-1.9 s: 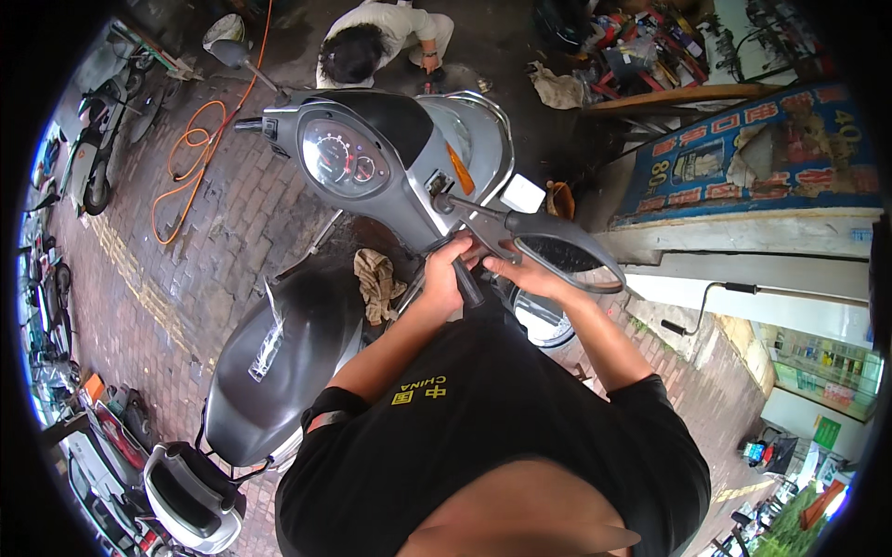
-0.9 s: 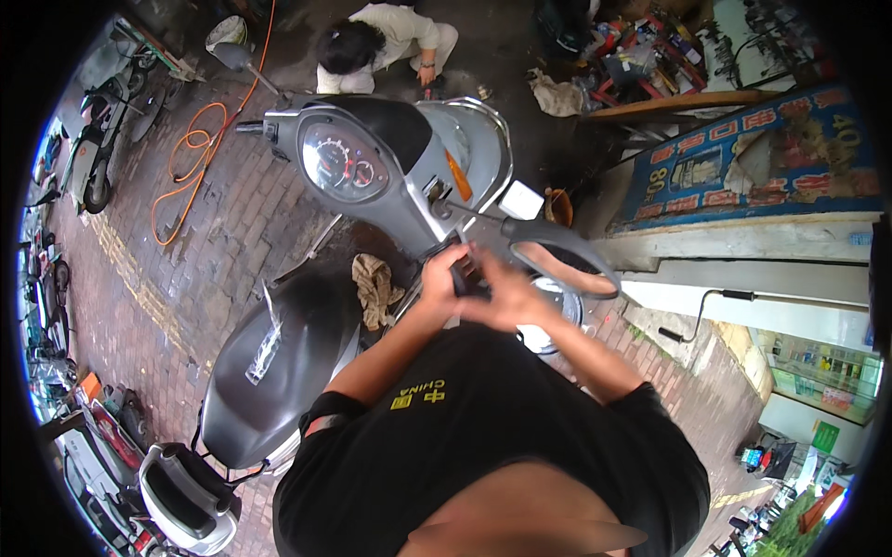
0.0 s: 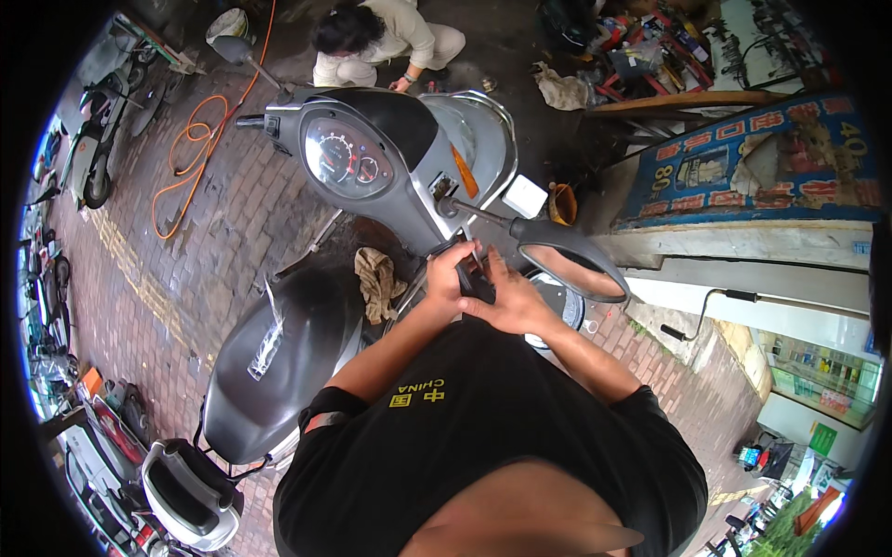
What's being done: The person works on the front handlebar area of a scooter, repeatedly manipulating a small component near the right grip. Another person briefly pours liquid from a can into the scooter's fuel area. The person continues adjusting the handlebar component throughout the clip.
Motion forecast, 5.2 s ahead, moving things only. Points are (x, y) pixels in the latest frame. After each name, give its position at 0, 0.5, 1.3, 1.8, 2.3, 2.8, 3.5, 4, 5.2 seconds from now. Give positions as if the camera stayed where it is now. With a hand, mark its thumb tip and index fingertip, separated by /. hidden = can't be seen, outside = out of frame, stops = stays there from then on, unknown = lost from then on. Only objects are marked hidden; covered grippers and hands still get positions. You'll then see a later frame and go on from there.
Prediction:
right hand: (461, 305)/(495, 245) (471, 295)/(488, 248) (466, 300)/(491, 242) (474, 299)/(491, 238) (504, 277)/(499, 275) (513, 270)/(497, 263) (519, 257)/(507, 258) (514, 267)/(503, 265) (513, 283)/(515, 266)

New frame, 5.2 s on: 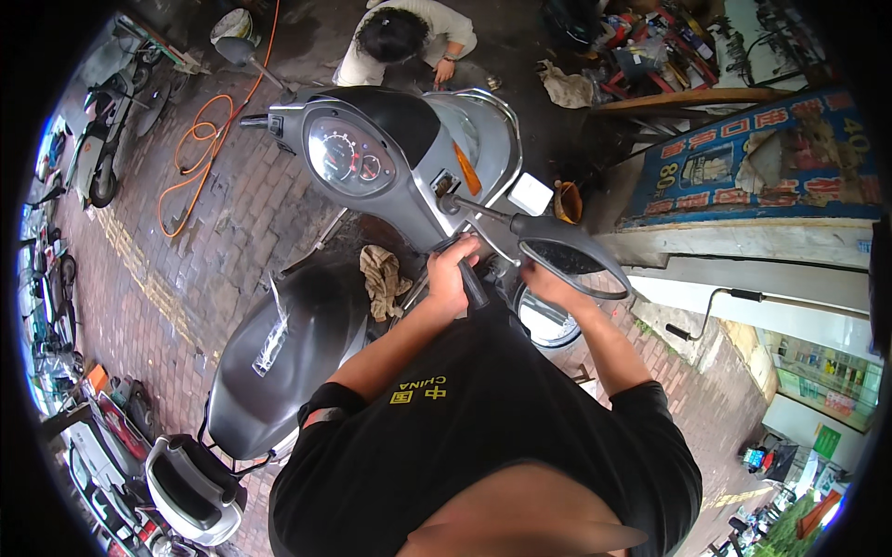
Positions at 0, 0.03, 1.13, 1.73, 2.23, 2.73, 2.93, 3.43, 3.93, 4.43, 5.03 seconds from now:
silver brake lever: (492, 244) (492, 244) (491, 244) (487, 244) (487, 244) (493, 244) (478, 249) (492, 245) (477, 251) (474, 257) (485, 248)
right hand: (514, 281)/(516, 264) (513, 282)/(516, 262) (513, 285)/(515, 269) (507, 283)/(511, 262) (505, 292)/(507, 270) (510, 283)/(511, 264) (496, 301)/(496, 281) (513, 283)/(507, 265) (492, 305)/(491, 276) (491, 307)/(492, 284) (506, 293)/(507, 275)

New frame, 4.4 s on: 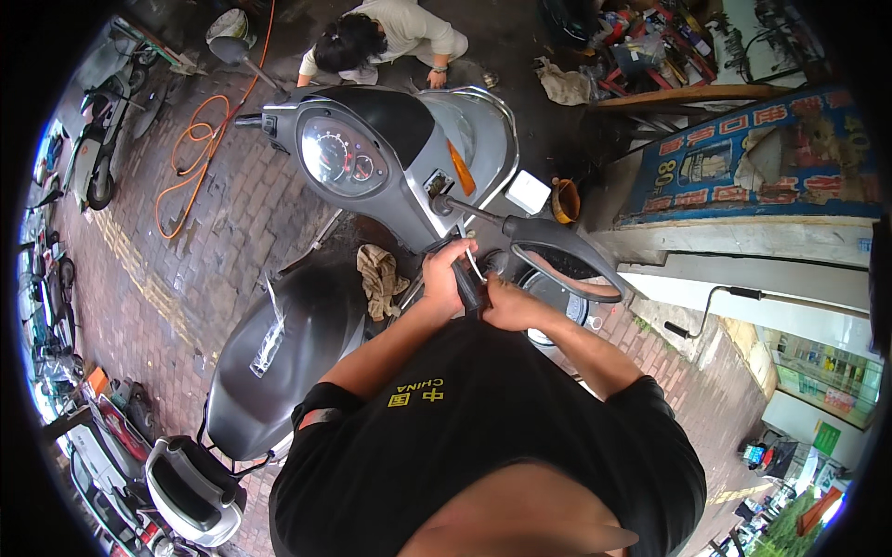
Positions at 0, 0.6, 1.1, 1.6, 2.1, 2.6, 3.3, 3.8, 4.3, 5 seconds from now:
silver brake lever: (471, 253) (482, 244) (475, 246) (483, 242) (486, 243) (482, 243) (486, 243) (468, 251) (476, 234) (468, 240)
left hand: (460, 238)/(467, 237) (459, 238)/(464, 234) (459, 238)/(464, 234) (460, 239)/(464, 234) (462, 240)/(465, 235) (460, 242)/(464, 237) (464, 242)/(480, 232) (466, 243)/(472, 245) (462, 234)/(472, 237) (434, 257)/(444, 260)
right hand: (488, 304)/(489, 281) (504, 289)/(504, 272) (504, 286)/(504, 267) (501, 286)/(500, 271) (504, 284)/(504, 266) (503, 290)/(502, 267) (518, 279)/(514, 255) (526, 299)/(523, 281) (451, 285)/(494, 232) (453, 280)/(483, 250)

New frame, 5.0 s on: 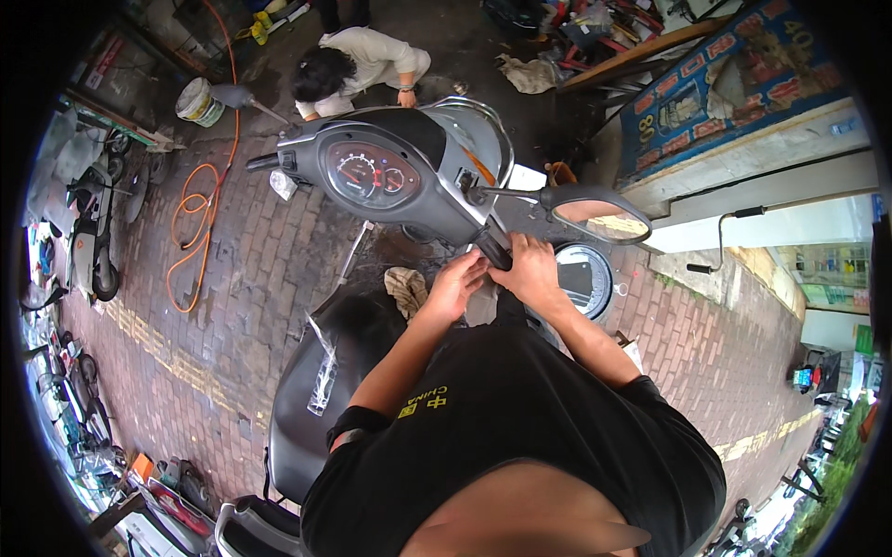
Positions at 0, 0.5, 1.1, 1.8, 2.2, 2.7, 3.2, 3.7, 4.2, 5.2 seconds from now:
left hand: (472, 252)/(479, 254) (464, 261)/(471, 263) (474, 259)/(483, 262) (477, 260)/(485, 262) (432, 219)/(420, 210) (434, 156)/(435, 142) stops
right hand: (495, 269)/(515, 234) (494, 270)/(513, 241) (493, 266)/(522, 218) (491, 265)/(522, 216) (492, 263)/(524, 218) (492, 266)/(522, 218) (491, 270)/(522, 215) (493, 270)/(524, 216) (492, 268)/(523, 219) (498, 276)/(517, 233)

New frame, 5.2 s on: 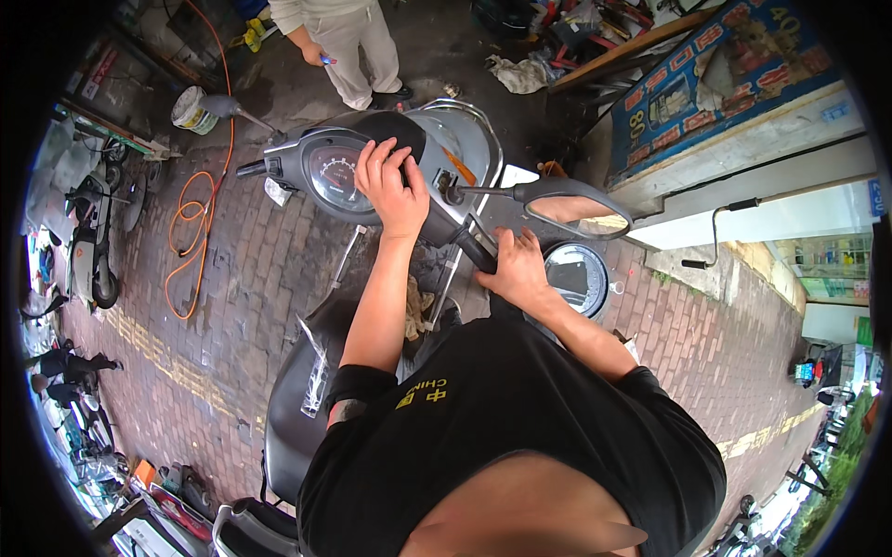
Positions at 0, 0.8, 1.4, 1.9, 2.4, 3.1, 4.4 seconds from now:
right hand: (481, 277)/(499, 233) (480, 282)/(495, 246) (479, 288)/(499, 242) (481, 279)/(504, 226) (478, 282)/(501, 224) (481, 273)/(499, 223) (483, 276)/(508, 214)

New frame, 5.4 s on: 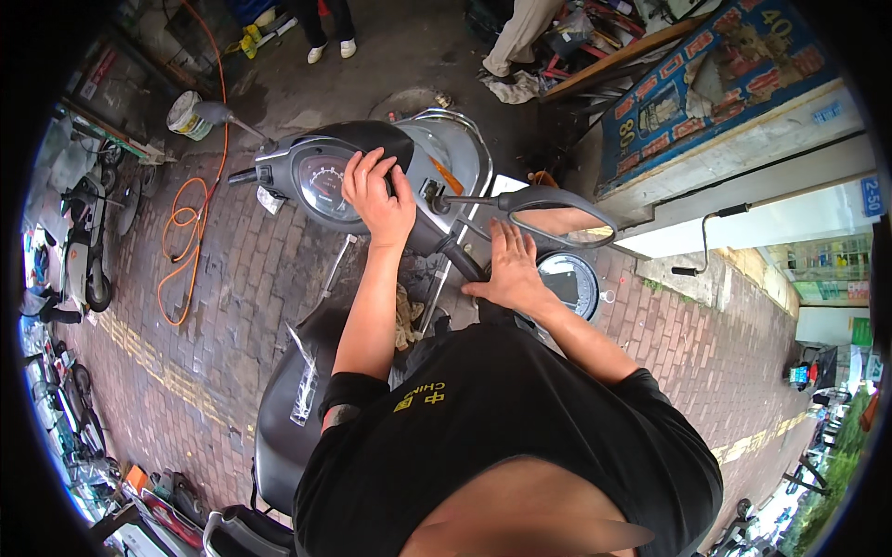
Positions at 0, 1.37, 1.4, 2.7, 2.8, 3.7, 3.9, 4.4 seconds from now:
silver brake lever: (478, 231) (484, 238) (484, 237) (482, 242) (473, 255) (486, 239) (471, 253) (480, 249)
left hand: (396, 170)/(392, 159) (449, 263)/(490, 240) (449, 262)/(493, 236) (468, 254)/(480, 247) (466, 258)/(475, 254) (467, 253)/(485, 241) (466, 260)/(475, 253) (467, 258)/(480, 249)
right hand: (474, 277)/(500, 218) (520, 259)/(519, 238) (522, 260)/(520, 238) (525, 261)/(521, 241) stops

